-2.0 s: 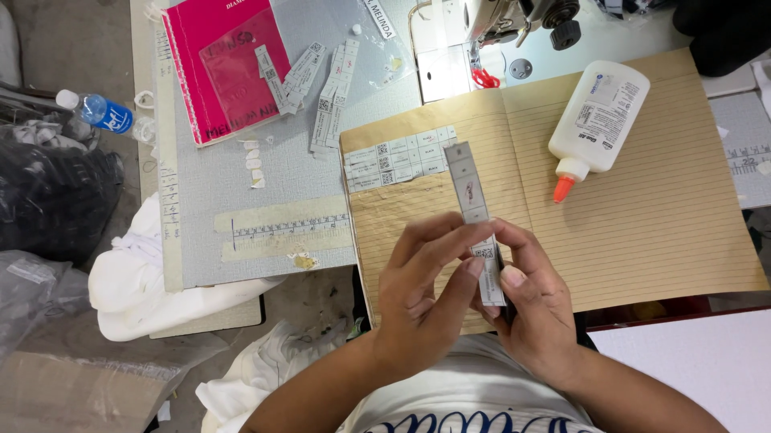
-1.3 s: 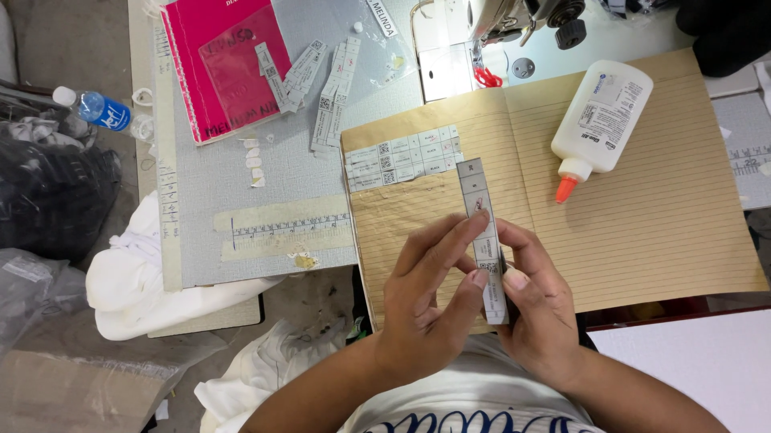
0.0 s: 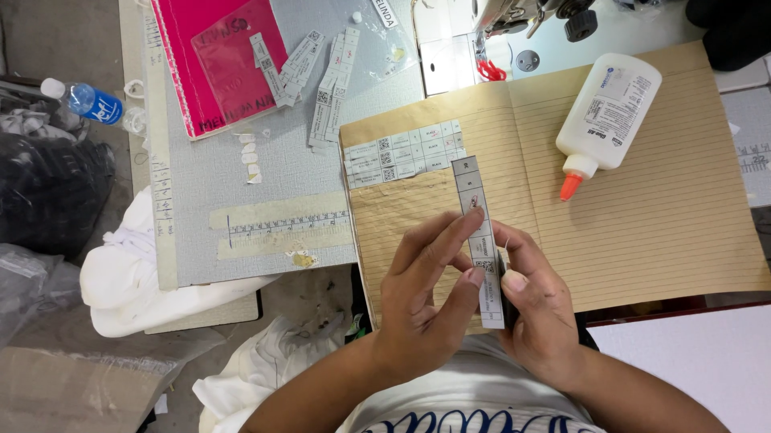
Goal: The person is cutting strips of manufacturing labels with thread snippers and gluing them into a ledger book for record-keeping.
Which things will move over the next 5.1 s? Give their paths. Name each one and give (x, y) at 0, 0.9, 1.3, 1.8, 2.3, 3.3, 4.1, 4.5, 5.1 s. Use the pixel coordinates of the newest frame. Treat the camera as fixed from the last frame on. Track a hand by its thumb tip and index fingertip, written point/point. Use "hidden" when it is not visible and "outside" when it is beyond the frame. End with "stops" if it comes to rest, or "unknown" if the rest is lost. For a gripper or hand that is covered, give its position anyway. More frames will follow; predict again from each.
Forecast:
white printed label strip: (479, 242) (480, 243) (479, 240) (473, 249) (482, 251) (485, 227) (494, 238) (505, 317) (413, 207)
black thread snippers: (507, 295) (513, 280) (528, 258) (568, 243) (540, 241) (491, 289) (522, 303) (539, 312) (491, 193)
left hand: (470, 271)/(473, 217) (473, 275)/(473, 222) (472, 276)/(474, 217) (454, 285)/(477, 229) (460, 284)/(489, 228) (452, 283)/(486, 242) (445, 295)/(492, 260) (463, 343)/(488, 333) (363, 213)/(366, 206)
right hand: (513, 275)/(484, 226) (521, 265)/(494, 232) (509, 266)/(490, 244) (545, 239)/(526, 244) (516, 253)/(507, 236) (502, 293)/(493, 313) (525, 292)/(492, 281) (506, 339)/(499, 322) (459, 200)/(479, 196)

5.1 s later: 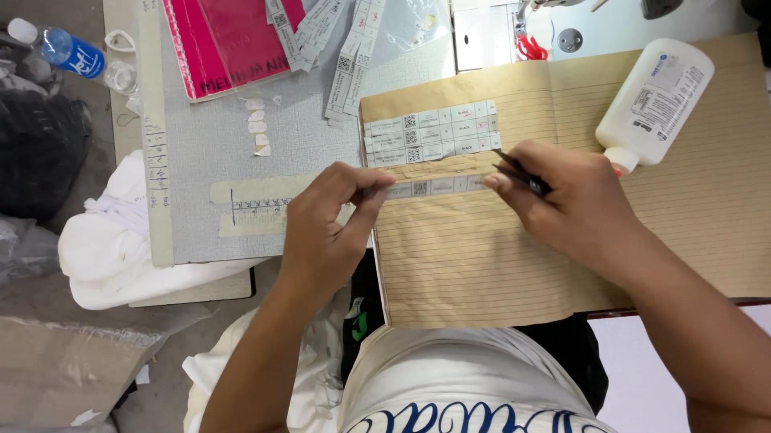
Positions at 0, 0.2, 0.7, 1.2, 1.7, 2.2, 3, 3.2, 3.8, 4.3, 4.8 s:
white printed label strip: (438, 186) (433, 172) (436, 161) stops
black thread snippers: (525, 176) (506, 159) (502, 160) (504, 159) (506, 157) (545, 156) (491, 178) (519, 174) (491, 194) (580, 149) (550, 221)
left hand: (382, 191)/(386, 182) (379, 183)/(382, 174) (383, 160)/(344, 106) (392, 176)/(346, 97) (390, 172)/(348, 95) (379, 161)/(349, 96) (385, 163)/(350, 98) (385, 165)/(350, 99) (389, 168)/(352, 101) (322, 139)/(309, 115) (523, 254)/(525, 214)
right hand: (490, 181)/(510, 177) (481, 167)/(505, 163) (479, 163)/(504, 164) (482, 160)/(507, 163) (485, 158)/(511, 163) (520, 149)/(510, 120) (493, 176)/(471, 143) (516, 172)/(486, 141) (498, 191)/(474, 160) (559, 170)/(521, 151) (532, 242)/(505, 181)

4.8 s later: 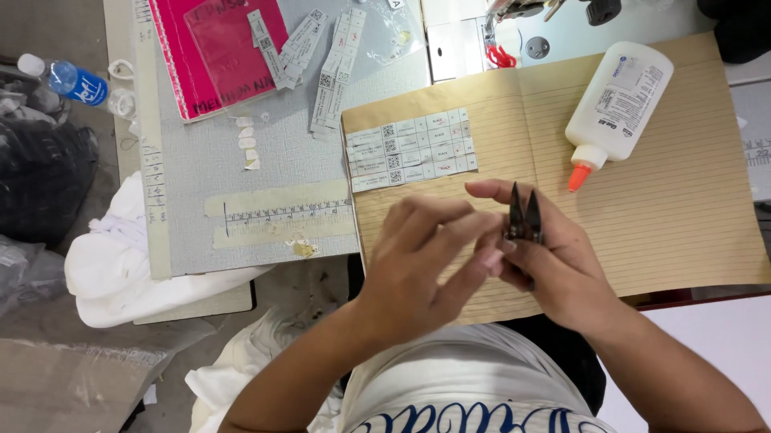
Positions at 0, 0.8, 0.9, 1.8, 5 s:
black thread snippers: (523, 225) (466, 200) (472, 204) (540, 245) hidden
left hand: (493, 258)/(492, 220) (419, 237)/(416, 230) (414, 234)/(411, 227) (470, 239)/(468, 229) (309, 312)/(298, 302)
right hand: (507, 246)/(480, 189) (469, 205)/(449, 167) (478, 207)/(460, 172) (513, 253)/(490, 232) unknown

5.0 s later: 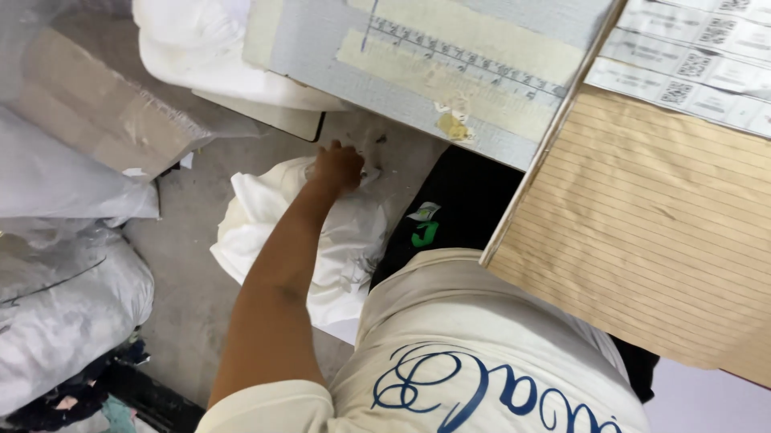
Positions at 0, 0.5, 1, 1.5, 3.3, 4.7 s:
black thread snippers: hidden hidden (686, 341) (525, 246) hidden hidden
left hand: (362, 177)/(356, 161) (360, 133)/(365, 129) (414, 201)/(420, 194) (444, 227)/(449, 217) (641, 174)/(671, 130) (563, 156)/(583, 119)

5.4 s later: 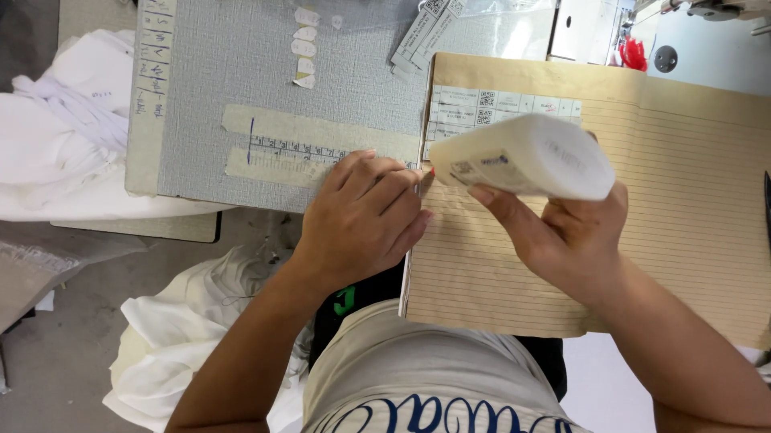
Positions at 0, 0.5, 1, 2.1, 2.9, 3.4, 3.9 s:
white printed label strip: (428, 22) (428, 22) (428, 22) (428, 22) (428, 22) outside (508, 22)
white glue bottle with orange tip: (520, 159) (584, 163) (542, 133) (703, 160) outside stops
left hand: (427, 214)/(419, 191) (427, 216)/(410, 203) (424, 215)/(413, 200) (424, 213)/(403, 209) (417, 30)/(396, 9) (403, 1)/(394, 0) (459, 88)/(472, 85)
right hand: (481, 196)/(499, 161) (539, 196)/(557, 169) (499, 172)/(510, 147) (655, 191)/(675, 169) (742, 156)/(762, 138) unknown

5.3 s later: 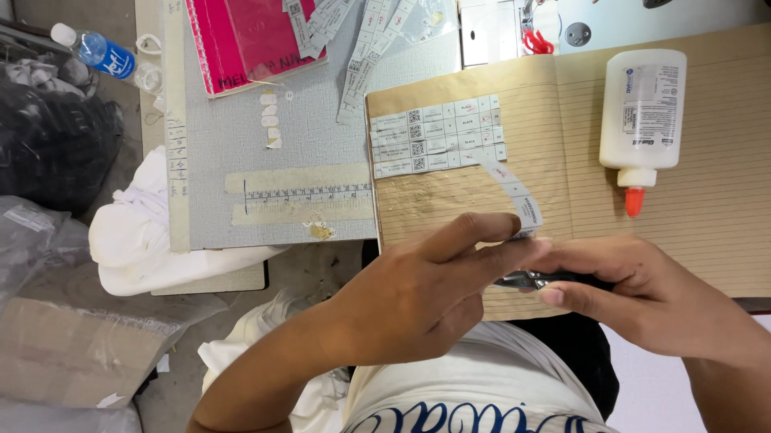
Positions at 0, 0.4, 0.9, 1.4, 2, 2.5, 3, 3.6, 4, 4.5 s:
white printed label strip: (525, 210) (495, 228) (468, 213) (464, 203) (473, 215) (505, 329) (462, 282) (467, 271) (479, 291) (449, 208)
black thread snippers: (536, 280) (581, 319) (510, 311) (508, 303) (509, 294) (547, 316) (557, 282) (547, 279) (552, 276) (538, 198)
left hand: (476, 290)/(531, 245) (481, 346)/(532, 292) (470, 278)/(491, 220) (472, 279)/(490, 221) (475, 285)/(495, 234) (469, 372)/(502, 366) (410, 273)/(417, 261) (418, 246)/(435, 206) (431, 294)/(446, 272) (402, 214)/(395, 214)
right hand: (548, 292)/(519, 268) (589, 339)/(556, 305) (529, 313)/(493, 318) (521, 309)/(495, 318) (526, 307)/(496, 304) (534, 332)/(514, 307) (540, 286)/(527, 268) (537, 289)/(520, 269) (536, 285)/(524, 267) (513, 207)/(523, 203)

